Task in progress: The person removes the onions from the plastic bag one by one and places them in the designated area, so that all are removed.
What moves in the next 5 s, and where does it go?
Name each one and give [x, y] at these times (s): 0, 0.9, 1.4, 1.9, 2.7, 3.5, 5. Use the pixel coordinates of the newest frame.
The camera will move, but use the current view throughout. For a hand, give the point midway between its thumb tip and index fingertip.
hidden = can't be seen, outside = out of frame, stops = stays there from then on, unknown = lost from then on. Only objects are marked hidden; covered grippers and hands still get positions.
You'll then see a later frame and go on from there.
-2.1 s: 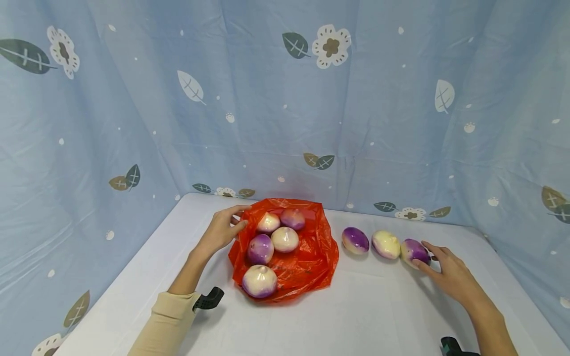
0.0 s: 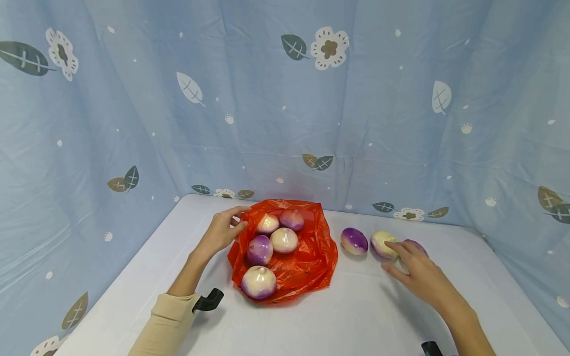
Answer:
right hand: [385, 258] [362, 267] [348, 269] [330, 268] [300, 267] [279, 272] [255, 287]

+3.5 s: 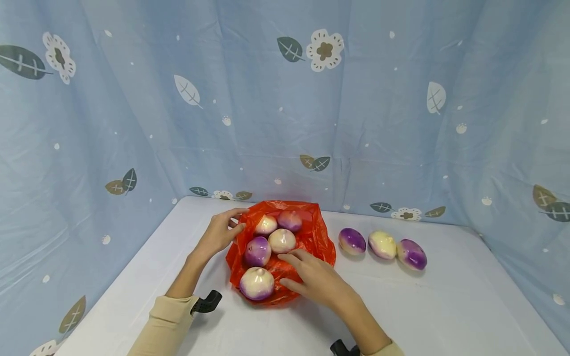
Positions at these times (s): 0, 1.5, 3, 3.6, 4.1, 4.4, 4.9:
large white and purple onion: [256, 284] [256, 283] [263, 282] [277, 277] [294, 270] [305, 265] [329, 260]
right hand: [277, 273] [253, 288] [261, 288] [277, 283] [294, 276] [306, 270] [331, 264]

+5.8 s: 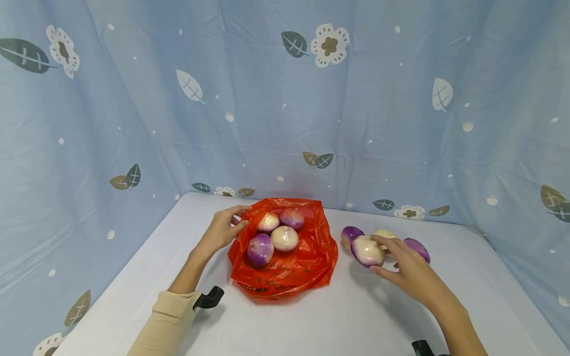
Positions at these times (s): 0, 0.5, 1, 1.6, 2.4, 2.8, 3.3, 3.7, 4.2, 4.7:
large white and purple onion: [368, 251] [387, 247] [409, 245] [435, 248] [447, 259] [447, 262] stops
right hand: [372, 257] [392, 253] [415, 250] [442, 253] [453, 263] [453, 265] stops

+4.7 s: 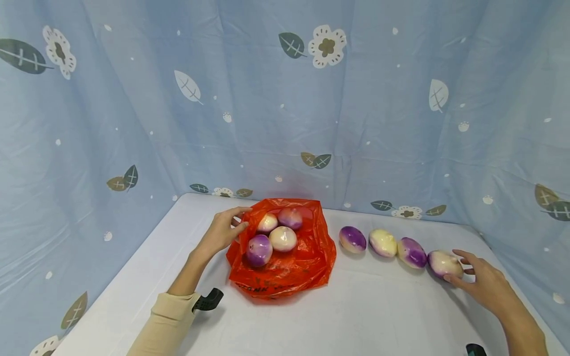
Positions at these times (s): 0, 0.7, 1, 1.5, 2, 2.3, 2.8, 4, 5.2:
right hand: [452, 266] [455, 264] [449, 259] [427, 256] [410, 257] [404, 260] [388, 263] [351, 265] [294, 255]

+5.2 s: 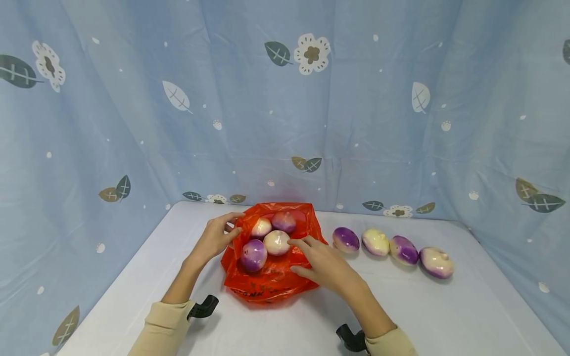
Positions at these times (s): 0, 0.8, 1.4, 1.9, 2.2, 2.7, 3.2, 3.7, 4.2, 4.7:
white onion: [277, 242] [277, 242] [276, 242] [278, 242] [278, 242] [282, 246] [285, 250] [289, 249] [301, 252] [318, 253]
right hand: [288, 259] [277, 247] [272, 247] [274, 246] [275, 247] [279, 250] [283, 255] [287, 255] [300, 258] [317, 261]

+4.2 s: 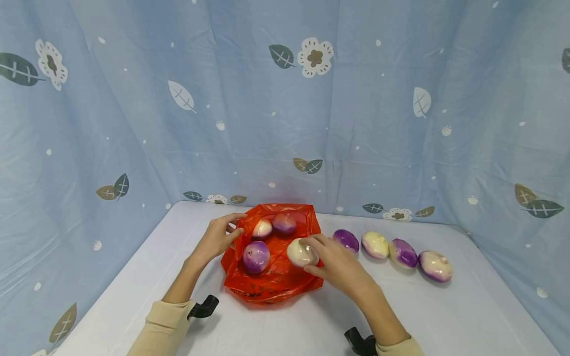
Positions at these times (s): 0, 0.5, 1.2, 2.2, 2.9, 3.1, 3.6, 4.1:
white onion: [302, 253] [318, 255] [336, 261] [347, 269] stops
right hand: [301, 259] [318, 263] [336, 268] [347, 274] [348, 275] unknown

